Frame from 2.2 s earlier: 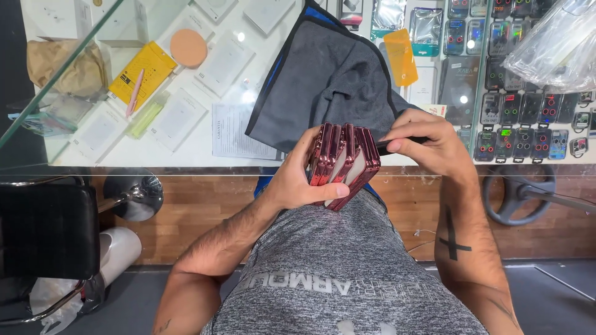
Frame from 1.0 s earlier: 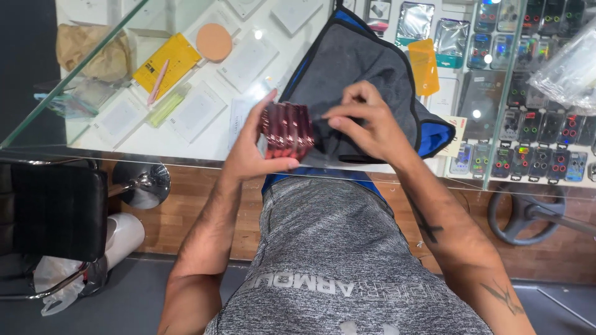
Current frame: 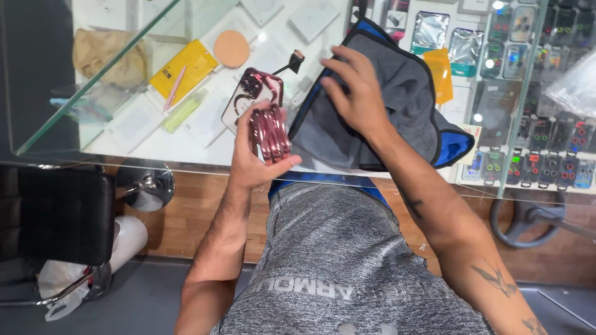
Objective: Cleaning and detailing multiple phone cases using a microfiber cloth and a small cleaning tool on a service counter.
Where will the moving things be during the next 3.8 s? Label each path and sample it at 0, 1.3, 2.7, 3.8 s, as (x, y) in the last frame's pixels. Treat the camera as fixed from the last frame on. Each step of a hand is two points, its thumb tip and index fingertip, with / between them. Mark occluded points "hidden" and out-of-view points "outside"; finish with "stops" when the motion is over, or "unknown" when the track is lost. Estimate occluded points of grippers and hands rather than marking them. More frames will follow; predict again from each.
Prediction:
stack of rose-edged phone cases: (270, 133) (379, 143) (372, 139) (353, 106)
left hand: (299, 159)/(266, 103) (386, 171)/(390, 110) (374, 159)/(370, 117) (334, 81)/(355, 82)
right hand: (329, 78)/(325, 61) (454, 112)/(440, 125) (413, 112)/(401, 135) (416, 133)/(401, 134)

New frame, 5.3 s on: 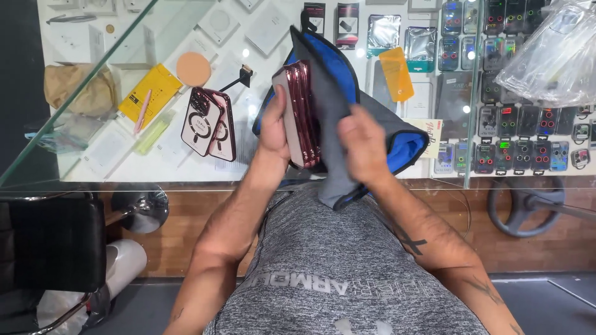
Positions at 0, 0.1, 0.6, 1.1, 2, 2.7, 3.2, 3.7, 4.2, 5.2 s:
grey and blue microfiber cloth: (346, 107) (351, 108) (344, 111) (341, 108) (335, 98) (340, 102) (350, 117) (335, 115) (342, 105) (351, 112)
stack of rose-edged phone cases: (300, 114) (289, 107) (286, 88) (273, 84) (310, 146) (317, 138) (301, 140) (286, 141) (317, 155) (319, 124)
left hand: (280, 87)/(301, 89) (275, 85)/(300, 84) (278, 91)/(282, 90) (262, 88)/(282, 83) (326, 138)/(314, 111) (312, 124)/(324, 124) (287, 121)/(318, 127) (308, 127)/(322, 131) (307, 137)/(317, 145) (279, 148)/(283, 140)
right hand: (348, 122)/(345, 104) (309, 141)/(306, 110) (298, 168)/(292, 143) (298, 164)/(285, 143) (340, 107)/(328, 100) (358, 99)/(350, 73) (415, 81)/(407, 73) (318, 183)/(299, 174) (384, 96)/(382, 85) (314, 146)/(322, 127)

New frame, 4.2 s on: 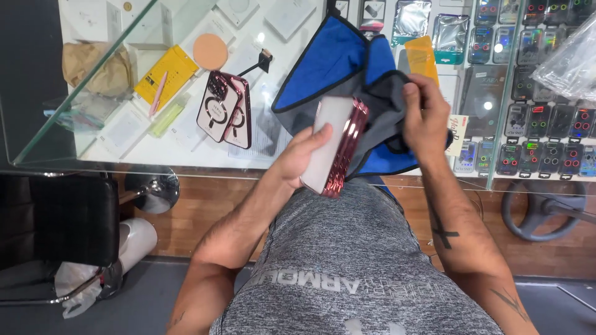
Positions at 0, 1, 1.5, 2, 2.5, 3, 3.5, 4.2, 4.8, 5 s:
grey and blue microfiber cloth: (363, 93) (374, 98) stops
stack of rose-edged phone cases: (335, 145) (339, 113) (308, 131) (292, 131) (283, 128) (287, 114) (299, 94) (304, 97) (303, 97) (297, 96)
rose-edged clear phone case: (217, 106) (217, 106) (217, 106) (217, 106) (217, 106) (217, 106) (223, 97) (230, 101) stops
left hand: (327, 125)/(335, 134) (297, 135)/(301, 127) (298, 141)/(296, 118) (287, 139)/(283, 118) (289, 146)/(277, 129) (266, 143)/(256, 118) (261, 127)/(190, 82) (255, 125)/(185, 84) (240, 123)/(185, 85) (245, 122)/(184, 83)
right hand: (413, 85)/(411, 74) (333, 136)/(343, 116) (305, 150)/(313, 125) (301, 150)/(319, 108) (271, 169)/(308, 105) (283, 145)/(313, 86) (302, 124)/(332, 71) (306, 126)/(329, 77) (303, 126)/(328, 76) (286, 120)/(326, 73)

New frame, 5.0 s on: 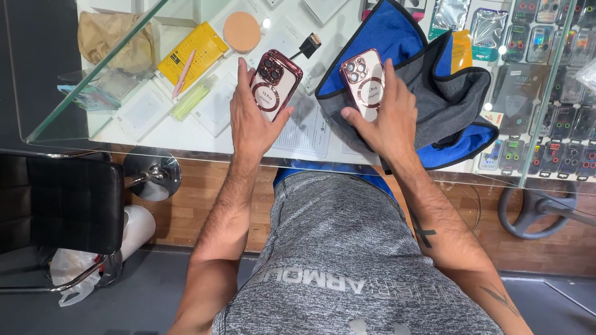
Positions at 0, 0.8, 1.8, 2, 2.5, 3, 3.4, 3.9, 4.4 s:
black metal display hook: (304, 49) (306, 69) hidden hidden hidden (303, 77) (290, 83) (292, 83) (301, 88)
rose-edged clear phone case: (274, 86) (280, 93) (241, 89) (236, 91) (244, 92) (264, 92) (257, 94) (260, 90) (286, 89)
left hand: (294, 109)/(241, 64) (289, 115)/(254, 70) (232, 96)/(235, 67) (222, 96)/(239, 65) (244, 98)/(240, 67) (278, 115)/(255, 72) (248, 102)/(254, 84) (248, 101)/(250, 82) (271, 126)/(273, 91)
right hand: (343, 109)/(391, 61) (310, 71)/(297, 55) (306, 72)/(308, 70) (306, 72)/(309, 70) (306, 75)/(306, 71) (308, 74)/(301, 70) (306, 84)/(296, 77) (303, 85)/(296, 83) (301, 90)/(295, 83)

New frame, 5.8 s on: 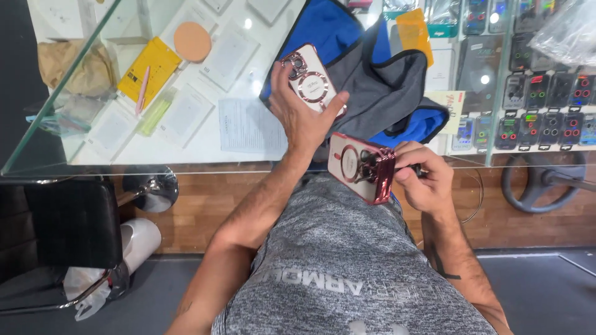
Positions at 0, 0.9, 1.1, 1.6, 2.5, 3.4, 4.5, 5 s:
stack of rose-edged phone cases: (361, 167) (383, 141) (381, 128) (376, 121) (377, 133) (378, 158) (396, 144) (382, 135)
black metal display hook: (413, 169) (428, 137) (423, 130) (396, 123) (418, 142) (413, 161) (434, 147) (405, 146)
rose-edged clear phone case: (310, 82) (302, 82) (305, 107) (323, 126) (353, 139) hidden hidden hidden
rose-edged clear phone case: hidden (325, 78) (325, 78) (325, 78) (325, 78) (325, 78) (318, 75) (306, 81)
left hand: (344, 91)/(287, 62) (318, 100)/(278, 62) (306, 128)/(306, 68) (305, 160)/(344, 89) (364, 184)/(371, 113) (372, 190)/(384, 122) (347, 87)/(310, 41) (314, 103)/(289, 59)
right hand: (396, 170)/(395, 167) (419, 138)/(414, 136) (417, 127)/(415, 127) (410, 118)/(406, 124) (409, 138)/(403, 135) (400, 161)/(402, 151) (473, 138)/(445, 145) (436, 151)/(414, 155)

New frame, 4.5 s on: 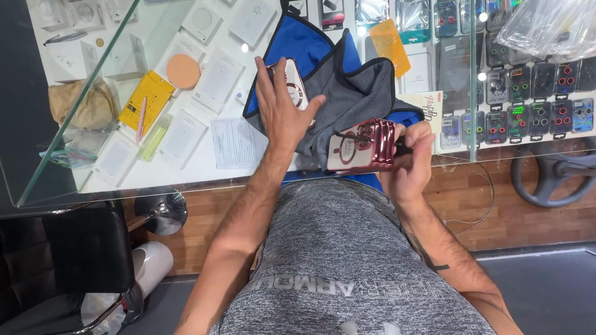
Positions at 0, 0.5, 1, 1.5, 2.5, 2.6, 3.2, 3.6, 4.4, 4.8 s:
stack of rose-edged phone cases: (363, 147) (351, 139) (351, 150) (357, 140) (337, 146) (331, 146) (353, 149) (351, 142) (357, 139) (356, 140)
black metal display hook: (399, 147) (374, 148) (378, 159) (385, 147) (362, 167) (357, 172) (380, 168) (377, 166) (380, 159) (382, 150)
rose-edged clear phone case: (291, 89) (280, 95) (289, 126) (307, 132) (319, 146) hidden hidden hidden hidden hidden
rose-edged clear phone case: hidden (285, 97) (285, 97) (285, 97) (285, 97) (285, 97) (288, 100) (277, 91) (293, 120) (290, 124)
left hand: (322, 97)/(281, 59) (292, 115)/(264, 77) (262, 149)/(306, 105) (289, 169)/(307, 120) (316, 163)/(333, 123) (319, 160)/(335, 123) (307, 119)/(279, 79) (284, 114)/(268, 76) (301, 147)/(302, 117) (271, 156)/(293, 110)
right hand: (431, 136)/(409, 144) (402, 150)/(385, 156) (417, 167)/(388, 170) (426, 152)/(397, 157) (369, 179)/(373, 158) (365, 182)/(370, 162) (374, 177)/(376, 167) (381, 163)/(372, 165) (387, 153)/(378, 159) (399, 153)/(388, 159)

